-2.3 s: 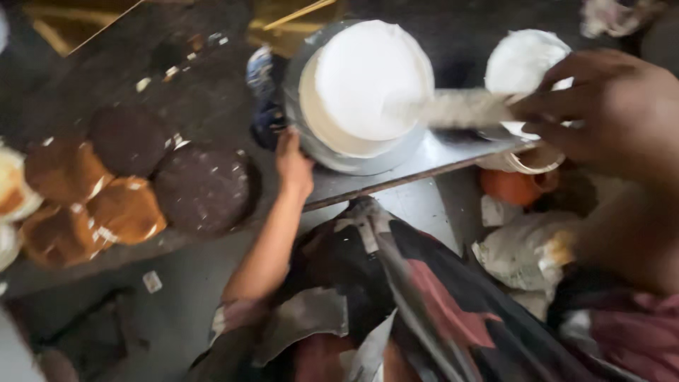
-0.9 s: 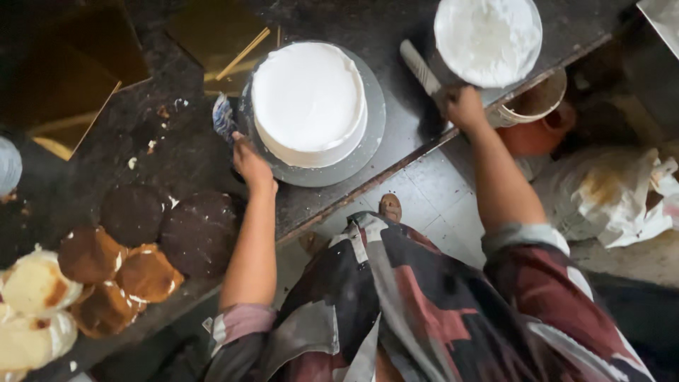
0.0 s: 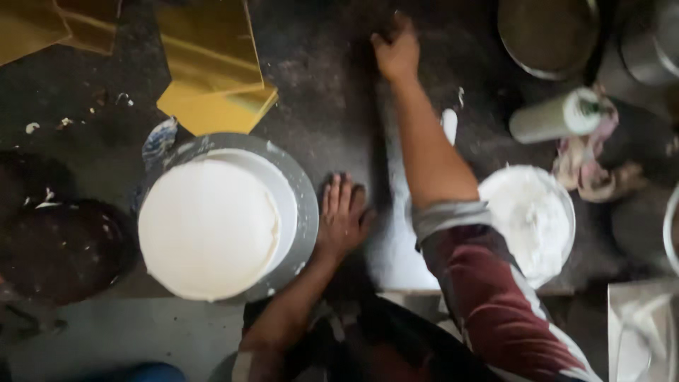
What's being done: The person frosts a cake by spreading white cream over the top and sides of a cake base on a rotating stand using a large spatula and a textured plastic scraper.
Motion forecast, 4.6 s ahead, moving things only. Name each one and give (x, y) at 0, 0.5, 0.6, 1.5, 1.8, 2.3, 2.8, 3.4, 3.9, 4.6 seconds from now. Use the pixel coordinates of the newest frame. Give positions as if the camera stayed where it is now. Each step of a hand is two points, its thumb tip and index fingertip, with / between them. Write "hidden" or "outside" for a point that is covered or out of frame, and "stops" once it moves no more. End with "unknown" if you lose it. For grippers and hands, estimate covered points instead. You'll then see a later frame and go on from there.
white frosted cake: (215, 225) (215, 225) (215, 225) (384, 94) (337, 63) (182, 159) stops
round metal cake turntable: (233, 218) (233, 218) (233, 218) (394, 103) (352, 68) (296, 112) stops
triangular serrated plastic scraper: hidden (467, 4) (464, 19) (460, 198) (374, 160) (262, 202) (271, 187) (281, 170) (283, 174) (277, 168)
blue patterned cloth: (157, 149) (157, 149) (157, 149) (157, 149) (157, 149) (174, 159) (197, 167) (223, 151) (276, 137) (269, 200)
left hand: (363, 201)/(348, 181) (388, 266)/(375, 231) (387, 267)/(374, 232) (339, 114)/(341, 99) (326, 71)/(306, 66) (246, 206)/(243, 197) (296, 199)/(281, 178) (292, 197)/(278, 180) (280, 189)/(276, 175) (265, 183)/(263, 172)
right hand: (374, 34)/(397, 10) (455, 29)/(467, 20) (460, 15)/(470, 9) (465, 204)/(473, 187) (379, 169)/(382, 150) (235, 135)/(227, 117) (281, 157)/(271, 148) (298, 156)/(291, 151) (330, 137)/(328, 127) (296, 193)/(284, 185)

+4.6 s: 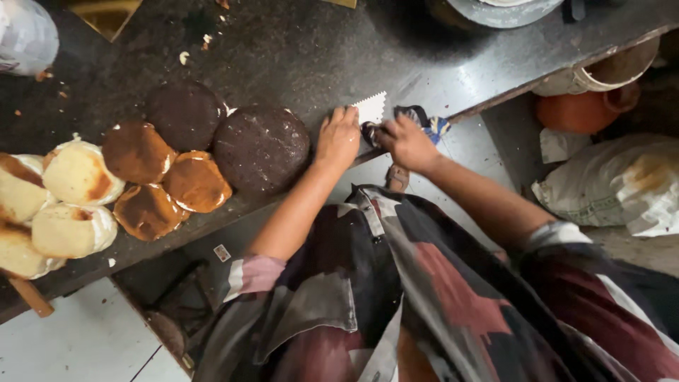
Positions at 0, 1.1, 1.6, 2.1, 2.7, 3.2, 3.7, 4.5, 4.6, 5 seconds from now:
triangular serrated plastic scraper: (370, 108) (374, 102) (381, 95) (377, 100) (366, 116) (351, 106) (353, 114) (360, 111) (356, 100) (352, 101)
blue patterned cloth: (412, 122) (391, 117) (373, 127) (397, 146) (419, 118) (369, 102) (367, 96) (392, 98) (391, 97) (374, 87)
left hand: (355, 123)/(353, 111) (358, 124)/(358, 120) (356, 113)/(363, 104) (364, 117)/(362, 91) (365, 150)/(364, 119) (358, 138)/(356, 128) (357, 139)/(354, 133) (366, 140)/(353, 103) (352, 129)/(352, 92) (389, 129)/(378, 100)
right hand: (387, 137)/(376, 127) (388, 126)/(380, 114) (380, 133)/(372, 122) (403, 156)/(395, 144) (423, 125)/(424, 110) (373, 114)/(370, 103) (376, 115)/(367, 102) (400, 96)/(395, 78) (397, 97)/(393, 76) (382, 100)/(373, 88)

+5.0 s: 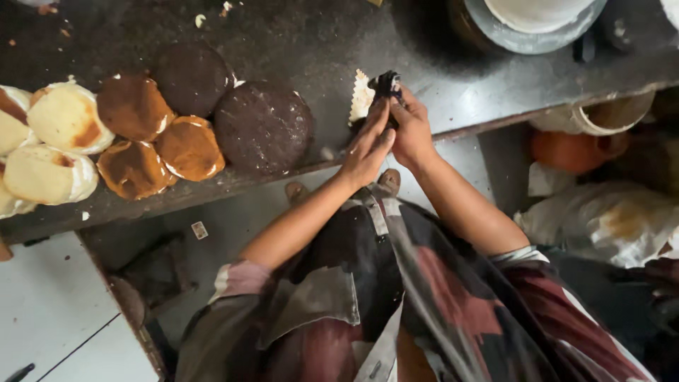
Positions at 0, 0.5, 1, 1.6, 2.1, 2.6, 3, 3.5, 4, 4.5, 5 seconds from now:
triangular serrated plastic scraper: (362, 97) (355, 105) (347, 93) (365, 92) (363, 105) (362, 105) (352, 98) (338, 91) (347, 91) (352, 92) (357, 92)
blue patterned cloth: (388, 87) (392, 73) (385, 69) (404, 102) (414, 94) (422, 107) (403, 116) (388, 101) (393, 94) (403, 88) (401, 102)
left hand: (392, 132)/(386, 101) (359, 115)/(344, 95) (353, 116)/(350, 110) (360, 115)/(352, 112) (361, 120)/(353, 115) (365, 125)/(348, 104) (346, 126)/(343, 117) (347, 138)/(345, 134) (348, 136)/(347, 132) (348, 135)/(346, 109) (361, 144)/(353, 113)
right hand: (391, 102)/(383, 89) (372, 114)/(364, 97) (357, 83)/(354, 70) (383, 130)/(380, 125) (382, 105)/(376, 92) (389, 113)/(386, 101) (372, 129)/(365, 117) (359, 111)/(348, 96) (365, 114)/(351, 96) (400, 92)/(396, 81) (380, 117)/(374, 107)

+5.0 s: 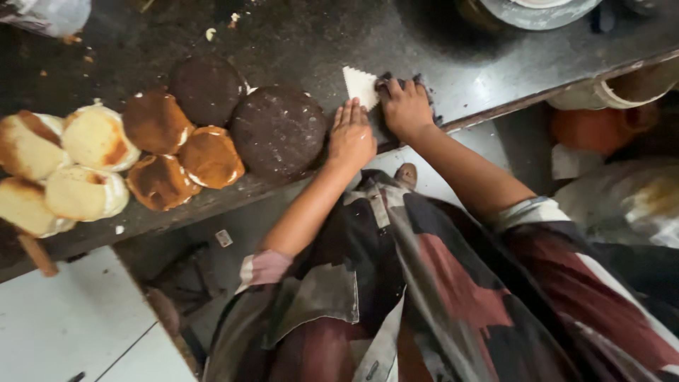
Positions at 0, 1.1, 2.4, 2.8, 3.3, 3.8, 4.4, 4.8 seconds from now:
white frosted cake: (543, 3) (543, 3) (465, 17) (377, 39) (416, 45) (409, 39) (400, 41) (397, 47)
round metal cake turntable: (539, 13) (539, 13) (454, 30) (381, 55) (411, 64) (408, 57) (401, 55) (399, 62)
triangular serrated plastic scraper: (361, 86) hidden (459, 164) (534, 108) (502, 77) (463, 104) (446, 115) (446, 119)
blue patterned cloth: (403, 90) (409, 82) (307, 2) stops
left hand: (370, 137)/(359, 107) (343, 75)/(383, 56) (378, 26)/(394, 26) (302, 27)/(314, 22) (324, 52)/(336, 50) (317, 86)/(330, 86) (377, 140)/(380, 148) (383, 173)/(382, 163)
right hand: (386, 108)/(380, 98) (363, 101)/(362, 72) (471, 181)/(469, 173) (555, 134)/(551, 121) (502, 108)/(513, 86) (450, 135)/(464, 110) (430, 148)/(444, 118) (434, 152)/(447, 124)

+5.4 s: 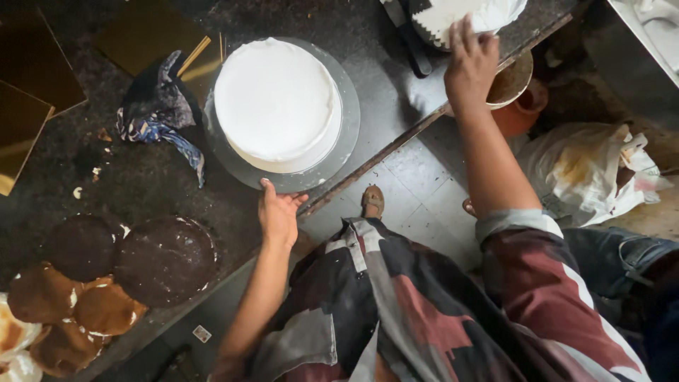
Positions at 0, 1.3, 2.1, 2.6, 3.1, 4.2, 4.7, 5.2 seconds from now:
white frosted cake: (278, 104) (294, 95) (302, 107) (298, 109) (292, 109) (284, 114) (290, 121) (294, 118)
round metal cake turntable: (282, 116) (313, 129) (305, 123) (298, 124) (294, 122) (287, 127) (293, 130) (296, 129)
triangular serrated plastic scraper: (440, 21) hidden (376, 104) (356, 159) (352, 156) (409, 69) (358, 136) (355, 154)
left hand: (261, 179)/(280, 173) (503, 25)/(471, 25) (236, 134)/(243, 131) (228, 171)/(238, 161) (326, 218)/(334, 213) (218, 135)/(220, 130) (278, 210)/(268, 212) (226, 160)/(232, 157)
right hand: (465, 52)/(458, 25) (501, 81)/(494, 68) (396, 128)/(393, 116) (360, 189)/(358, 167) (357, 185)/(353, 166) (426, 101)/(423, 86) (370, 164)/(367, 148) (361, 187)/(358, 166)

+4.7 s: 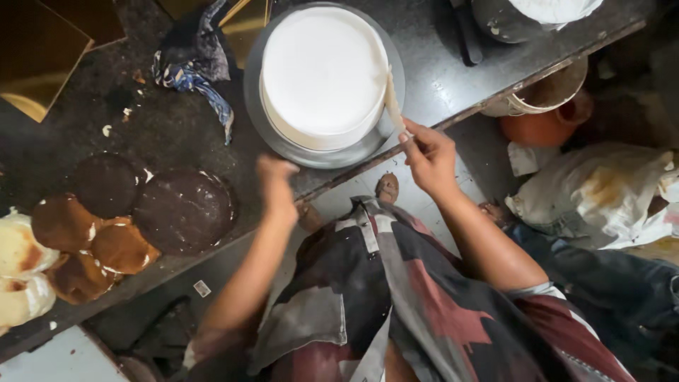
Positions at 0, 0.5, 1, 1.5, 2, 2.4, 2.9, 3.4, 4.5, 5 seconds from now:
triangular serrated plastic scraper: (394, 105) (388, 124) (379, 131) (470, 66) (450, 48) (405, 85) (391, 123) (478, 33) (379, 139) (373, 139)
left hand: (295, 170)/(285, 170) (250, 109)/(256, 108) (331, 184)/(341, 188) (257, 135)/(269, 131) (243, 76)/(258, 75) (323, 172)/(320, 166) (236, 100)/(240, 93) (244, 67)/(251, 68) (247, 135)/(244, 133) (240, 58)/(245, 59)
right hand: (401, 137)/(400, 119) (388, 159)/(388, 137) (382, 170)/(383, 150) (496, 108)/(490, 87) (463, 80)/(461, 62) (421, 116)/(417, 101) (403, 159)/(401, 143) (497, 84)/(491, 63) (381, 176)/(380, 154) (376, 176)/(375, 155)

